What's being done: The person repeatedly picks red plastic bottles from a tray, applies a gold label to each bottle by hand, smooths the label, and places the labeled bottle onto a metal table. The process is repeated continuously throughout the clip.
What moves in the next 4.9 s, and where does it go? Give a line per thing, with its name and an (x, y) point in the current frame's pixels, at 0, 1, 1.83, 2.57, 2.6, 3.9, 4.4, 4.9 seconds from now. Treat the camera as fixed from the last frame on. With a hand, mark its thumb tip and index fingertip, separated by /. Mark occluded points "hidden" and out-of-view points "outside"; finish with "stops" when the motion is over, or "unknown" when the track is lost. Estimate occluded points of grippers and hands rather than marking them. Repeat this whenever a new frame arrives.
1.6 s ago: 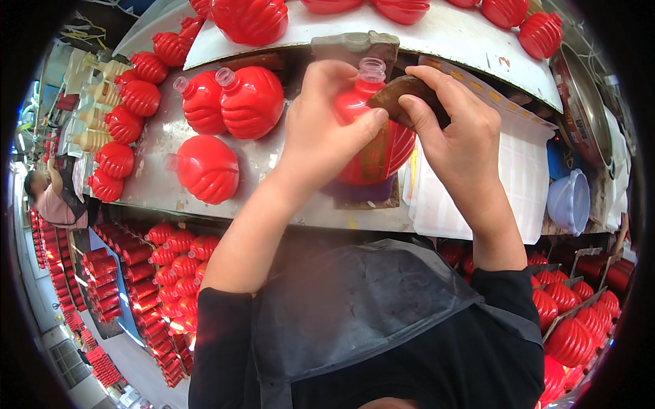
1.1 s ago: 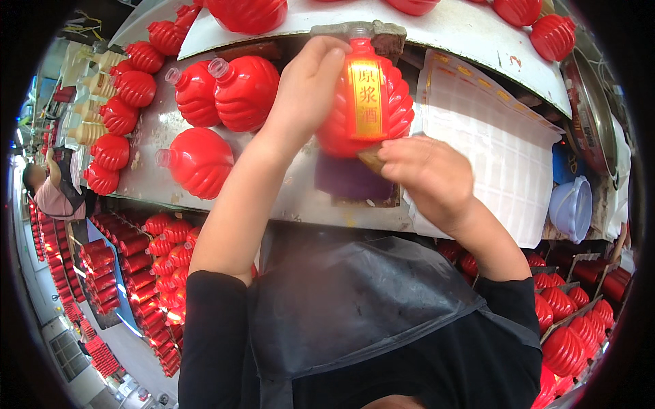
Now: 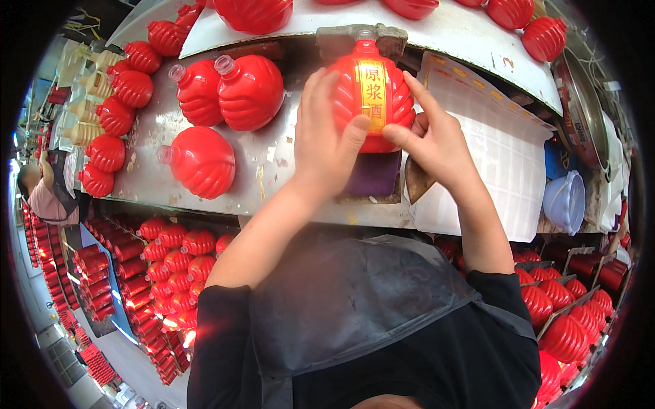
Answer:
red ribbed bottle: (370, 100) (369, 103) (370, 101) (370, 101) (370, 100) (362, 118) (379, 133) (366, 165)
brown scraper: (418, 178) (415, 155) (373, 149) (383, 48) (385, 39) (390, 71) (419, 122) (444, 58)
left hand: (367, 118)/(332, 74) (376, 124)/(369, 66) (344, 87)/(341, 54) (356, 91)/(337, 50) (359, 92)/(337, 50) (327, 69)/(332, 69) (372, 94)/(369, 74) (351, 166)/(339, 158)
right hand: (383, 125)/(405, 81) (382, 104)/(381, 63) (396, 165)/(387, 152) (387, 50)/(382, 23) (387, 46)/(382, 20) (391, 75)/(396, 50) (421, 120)/(431, 95) (445, 33)/(432, 25)

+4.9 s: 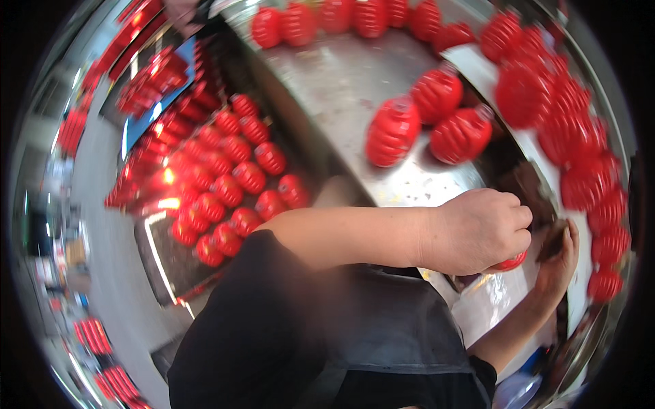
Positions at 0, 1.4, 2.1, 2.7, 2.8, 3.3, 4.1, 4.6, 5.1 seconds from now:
red ribbed bottle: (507, 258) (199, 260) (195, 259) hidden hidden hidden hidden hidden hidden
red ribbed bottle: (461, 135) (461, 135) (479, 173) hidden hidden (568, 365) hidden (522, 266) (505, 216)
red ribbed bottle: (393, 131) (393, 131) (393, 131) (392, 126) (395, 133) (416, 137) (438, 142) stops
brown scraper: (553, 241) hidden (526, 203) hidden hidden hidden hidden (532, 311) hidden
translucent white cover sheet: (491, 302) (491, 302) (491, 302) (491, 302) (491, 302) (491, 302) (491, 302) (491, 302) (502, 315)
left hand: (498, 250)/(500, 240) (188, 259)/(188, 263) (177, 231)/(173, 231) (400, 154)/(374, 107) (394, 157)/(376, 109) (397, 150)/(396, 104) (493, 218)/(513, 216) (501, 279)/(545, 258) (524, 201)/(518, 177)
right hand: (567, 230)/(566, 218) (518, 103)/(518, 104) (529, 171)/(526, 180) unknown

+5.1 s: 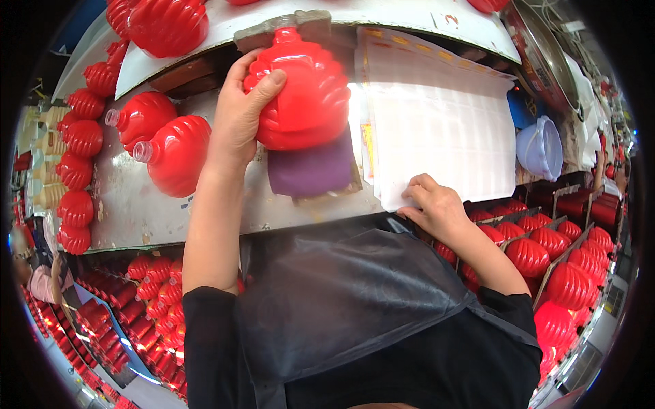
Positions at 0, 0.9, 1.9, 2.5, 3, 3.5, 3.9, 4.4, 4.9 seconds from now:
brown scraper: hidden hidden (506, 111) (586, 109) hidden (582, 126) (539, 150) (468, 194) (461, 214)
translucent white cover sheet: (438, 123) (471, 116) (466, 61) (553, 92) hidden (589, 103) (596, 134) stops
left hand: (281, 67)/(265, 51) (382, 165)/(398, 152) (352, 173)/(362, 163) (332, 164)/(341, 155) (266, 123)/(243, 89) (277, 132)/(235, 90) (276, 128)/(234, 84) (309, 138)/(249, 66) (298, 134)/(248, 70)
right hand: (404, 213)/(410, 197) (439, 80)/(441, 76) (515, 71)/(517, 70) (590, 65)/(583, 57) unknown

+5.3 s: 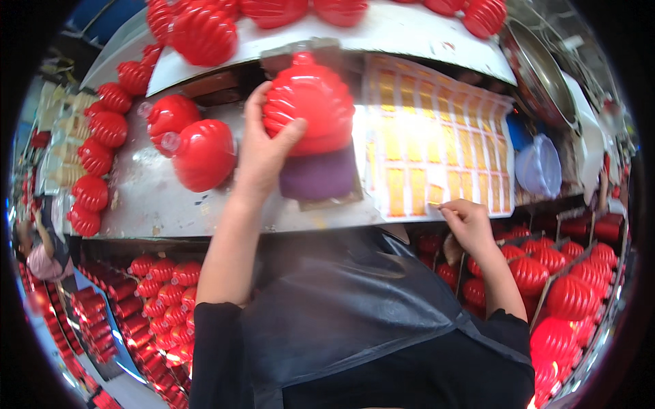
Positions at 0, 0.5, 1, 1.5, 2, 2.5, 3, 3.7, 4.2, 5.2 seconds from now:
brown scraper: (452, 246) (381, 147) (372, 141) (364, 135) (387, 163) (368, 167) (377, 161) (377, 162) (365, 137) (325, 79)
gold label: (436, 192) (328, 76) (319, 109) (319, 109) (317, 107) (316, 105) (315, 105) (313, 105) (316, 109) (320, 116)
left hand: (303, 120)/(270, 84) (302, 108)/(272, 76) (315, 99)/(286, 71) (328, 137)/(281, 84) (294, 113)/(282, 79) (312, 115)/(288, 80) (288, 106)/(286, 77) (314, 120)/(286, 82) (317, 125)/(284, 78) (318, 129)/(299, 74)
right hand: (442, 209)/(441, 207) (347, 101)/(349, 93) (331, 166)/(326, 135) (325, 104)/(309, 73) (342, 111)/(335, 77) (330, 125)/(336, 78) (337, 111)/(333, 75) (348, 105)/(334, 77) (323, 100)/(312, 75) (327, 66)/(316, 58)

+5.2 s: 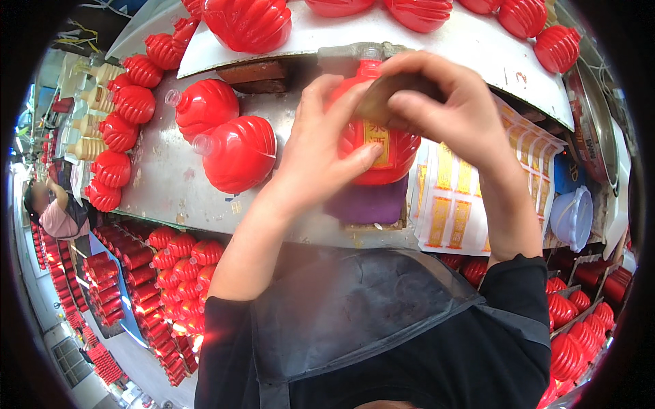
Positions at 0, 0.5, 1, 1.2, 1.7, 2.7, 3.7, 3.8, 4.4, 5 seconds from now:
red ribbed bottle: (372, 130) (370, 131) (369, 138) (365, 131) (370, 128) (372, 134) (370, 139) (369, 136) (379, 155) (333, 214)
red ribbed bottle: (418, 11) (418, 11) (418, 11) (418, 11) (418, 11) (418, 11) (418, 11) (418, 11) outside hidden
brown scraper: (394, 97) (369, 188) (393, 169) (377, 123) (372, 82) (395, 128) (378, 178) (376, 193) outside hidden
gold label: (378, 133) (375, 122) (375, 119) (373, 123) (379, 133) (376, 134) (372, 125) (371, 130) (384, 175) (241, 263)
left hand: (374, 148)/(361, 81) (355, 130)/(339, 80) (340, 121)/(328, 77) (359, 133)/(326, 79) (373, 125)/(329, 62) (340, 79)/(352, 78) (350, 79)/(338, 63) (347, 77)/(336, 61) (379, 121)/(379, 96) (321, 193)/(299, 194)
right hand: (399, 83)/(387, 68) (392, 203)/(380, 201) (391, 178)/(385, 163) (388, 119)/(382, 99) (372, 71)/(358, 47) (399, 128)/(395, 99) (399, 178)/(393, 176) (389, 203)/(382, 206) outside (599, 83)/(593, 81)

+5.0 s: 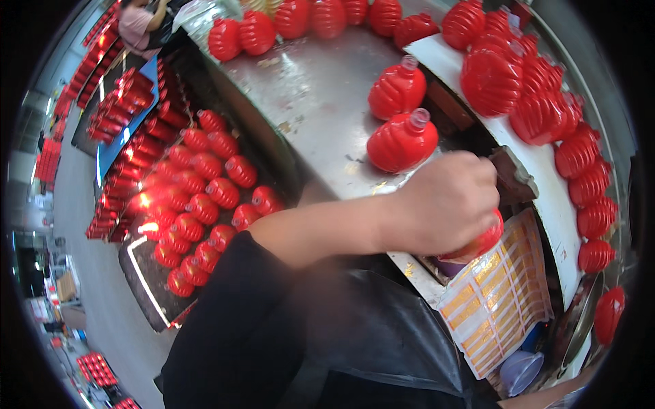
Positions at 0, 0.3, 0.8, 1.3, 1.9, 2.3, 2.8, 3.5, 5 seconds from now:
red ribbed bottle: (476, 237) (242, 216) (156, 295) (169, 315) (151, 287) (168, 281) (165, 281) (153, 278) hidden
red ribbed bottle: hidden (585, 329) hidden hidden hidden hidden hidden (615, 239) (514, 226)
gold label: (356, 211) (280, 195) (152, 287) hidden hidden hidden hidden hidden hidden
green board: (256, 128) (256, 128) (256, 128) (256, 128) (256, 128) (256, 128) (256, 128) (215, 124) (204, 204)
left hand: (488, 221)/(481, 211) (249, 153)/(241, 157) (130, 299)/(138, 307) (157, 326)/(157, 324) (139, 300)/(143, 296) (150, 287)/(156, 281) (143, 269)/(148, 267) (283, 147)/(270, 140) (256, 172)/(256, 154)
right hand: (602, 293)/(599, 290) (603, 306)/(601, 303) (605, 260)/(602, 258) (605, 230)/(602, 230) (621, 224)/(618, 225) unknown

